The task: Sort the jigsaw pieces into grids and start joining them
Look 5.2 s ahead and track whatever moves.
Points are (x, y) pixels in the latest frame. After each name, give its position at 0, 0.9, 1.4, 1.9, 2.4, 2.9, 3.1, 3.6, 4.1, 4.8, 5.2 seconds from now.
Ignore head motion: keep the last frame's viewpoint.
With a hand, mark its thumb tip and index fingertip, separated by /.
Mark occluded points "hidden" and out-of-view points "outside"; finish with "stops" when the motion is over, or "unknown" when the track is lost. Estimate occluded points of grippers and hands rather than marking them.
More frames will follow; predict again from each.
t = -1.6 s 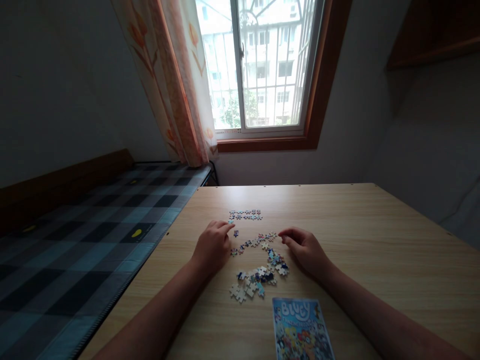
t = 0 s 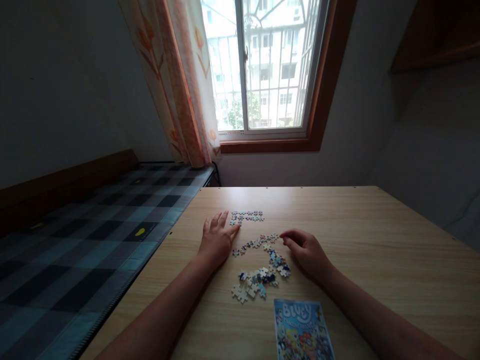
pale blue jigsaw piece: hidden hidden hidden (275, 255) (279, 253) (285, 249) (286, 249) (284, 247) (286, 237) (269, 221) (250, 229)
left hand: (231, 233)/(239, 226) (229, 232)/(238, 224) (241, 242)/(229, 252) (247, 262)/(227, 271) (245, 259)/(228, 270) (246, 258)/(229, 268) (246, 256)/(230, 268) (244, 251)/(231, 263) (242, 244)/(229, 257) (229, 226)/(223, 241) (230, 227)/(221, 241)
right hand: (285, 240)/(280, 239) (285, 239)/(280, 238) (285, 248)/(277, 243) (279, 260)/(273, 252) (281, 251)/(281, 253) (292, 241)/(286, 241) (292, 244)/(286, 245) (287, 244)/(282, 242) (290, 239)/(289, 240) (271, 220)/(267, 222) (253, 228)/(249, 230)

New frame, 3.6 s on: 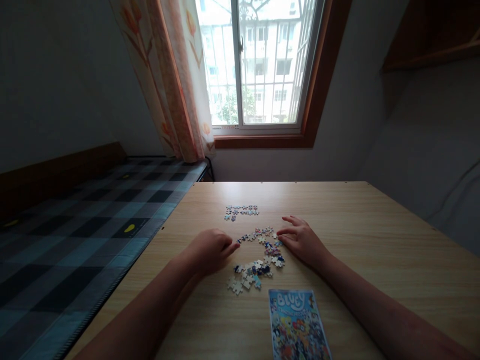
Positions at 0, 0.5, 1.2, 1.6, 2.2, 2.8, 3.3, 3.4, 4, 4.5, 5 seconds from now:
pale blue jigsaw piece: (278, 240) (280, 231) (264, 215) (245, 223) (243, 223) (239, 220) stops
left hand: (239, 245)/(225, 257) (236, 239)/(224, 252) (223, 220)/(217, 235) (224, 221)/(215, 236) (226, 224)/(215, 238) (227, 224)/(214, 238) (226, 225)/(213, 238) (226, 225)/(213, 238) (228, 242)/(228, 243) stops
right hand: (281, 237)/(277, 236) (284, 232)/(283, 233) (266, 214)/(261, 216) (247, 222)/(244, 225) (253, 221)/(244, 223) (251, 218)/(241, 220) (256, 211)/(245, 212) (256, 213)/(247, 216) (255, 239)/(248, 236) (256, 237)/(253, 238) (276, 230)/(272, 228)

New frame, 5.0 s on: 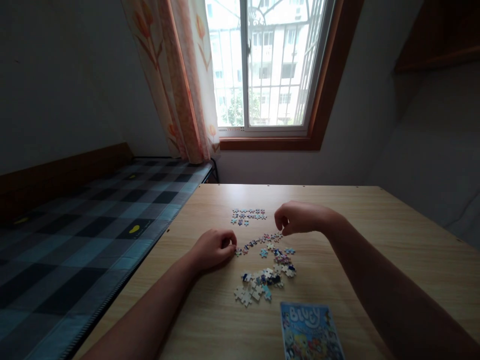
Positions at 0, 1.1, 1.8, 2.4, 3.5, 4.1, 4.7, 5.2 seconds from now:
navy and white jigsaw piece: hidden (278, 253) (292, 236) hidden hidden hidden hidden (291, 239)
blue patterned jigsaw piece: hidden hidden hidden (280, 257) (256, 228) (252, 223) stops
left hand: (232, 248)/(234, 250) (230, 235)/(224, 246) (232, 235)/(224, 247) (232, 236)/(223, 247) (229, 230)/(217, 240) (230, 230)/(218, 241) (231, 233)/(219, 242) (237, 238)/(222, 246)
right hand: (286, 235)/(281, 233) (279, 253)/(280, 246) (294, 236)/(295, 235) (282, 258)/(283, 250) (268, 222)/(258, 224) (263, 222)/(252, 222) (268, 211)/(258, 210) (291, 197)/(295, 208)

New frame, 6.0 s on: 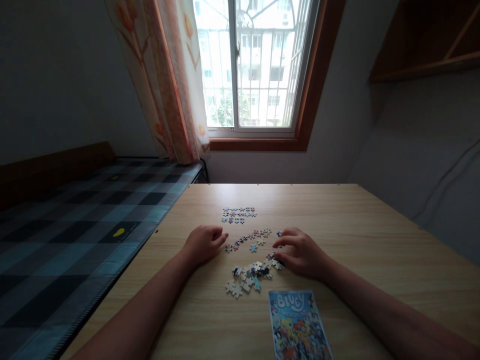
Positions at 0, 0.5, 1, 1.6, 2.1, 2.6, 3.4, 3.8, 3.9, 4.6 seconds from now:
reddish multicolored jigsaw piece: (275, 256) (276, 255) (287, 229) (256, 217) (253, 222) (249, 222) stops
left hand: (227, 235)/(212, 245) (226, 235)/(213, 244) (226, 235)/(213, 244) (226, 236)/(213, 245) (226, 236)/(212, 246) (226, 236)/(213, 245) (227, 236)/(213, 246) (229, 242)/(214, 249) (229, 242)/(214, 248) (235, 264)/(227, 265)
right hand: (276, 255)/(275, 251) (276, 258)/(279, 254) (287, 225)/(287, 227) (259, 216)/(254, 218) (262, 222)/(254, 223) (258, 222)/(250, 221) (261, 219)/(251, 217) (261, 238)/(255, 242) (262, 246)/(253, 251) (269, 255)/(259, 258)

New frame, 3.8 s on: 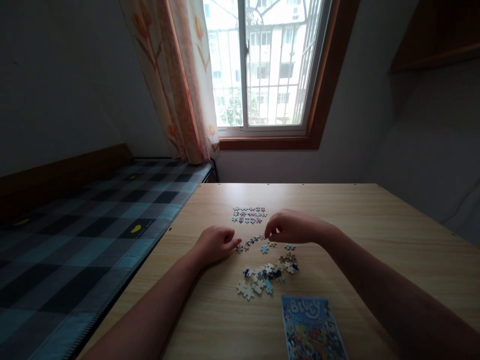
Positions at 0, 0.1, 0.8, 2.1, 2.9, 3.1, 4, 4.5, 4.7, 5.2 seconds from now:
bright blue jigsaw piece: hidden hidden hidden (244, 252) (246, 244) (240, 257) (248, 261) (251, 261) (252, 261) (270, 218)
left hand: (239, 240)/(224, 247) (239, 240)/(224, 247) (246, 264)/(238, 263) (246, 262)/(246, 255) (248, 245)/(248, 241) (242, 242)/(243, 239) (234, 266)/(230, 266) (231, 255)/(226, 257) (235, 253)/(225, 258) (237, 261)/(224, 259)
right hand: (272, 238)/(266, 242) (273, 246)/(264, 250) (281, 256)/(270, 258) (266, 252)/(262, 255) (255, 241)/(257, 243) (256, 242)/(255, 242) (253, 263)/(248, 260) (259, 263)/(252, 260) (261, 264)/(255, 262) (271, 220)/(268, 217)

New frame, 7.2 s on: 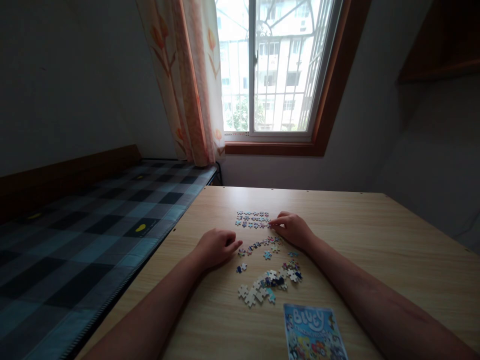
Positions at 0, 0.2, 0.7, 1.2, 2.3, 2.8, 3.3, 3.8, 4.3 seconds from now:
dark multicolored jigsaw piece: hidden hidden hidden hidden hidden hidden (288, 263) (286, 260) (268, 243)
left hand: (241, 242)/(229, 251) (241, 242)/(228, 251) (241, 242)/(229, 251) (240, 242)/(228, 251) (240, 242)/(228, 251) (241, 246)/(228, 252) (242, 247)/(227, 252) (241, 247)/(228, 252) (256, 245)/(257, 241)
right hand: (272, 226)/(269, 225) (271, 225)/(264, 222) (270, 225)/(264, 223) (269, 227)/(263, 225) (277, 221)/(272, 221) (283, 218)/(282, 221) (298, 271)/(289, 261) (293, 262)/(291, 261) (273, 246)/(272, 245)

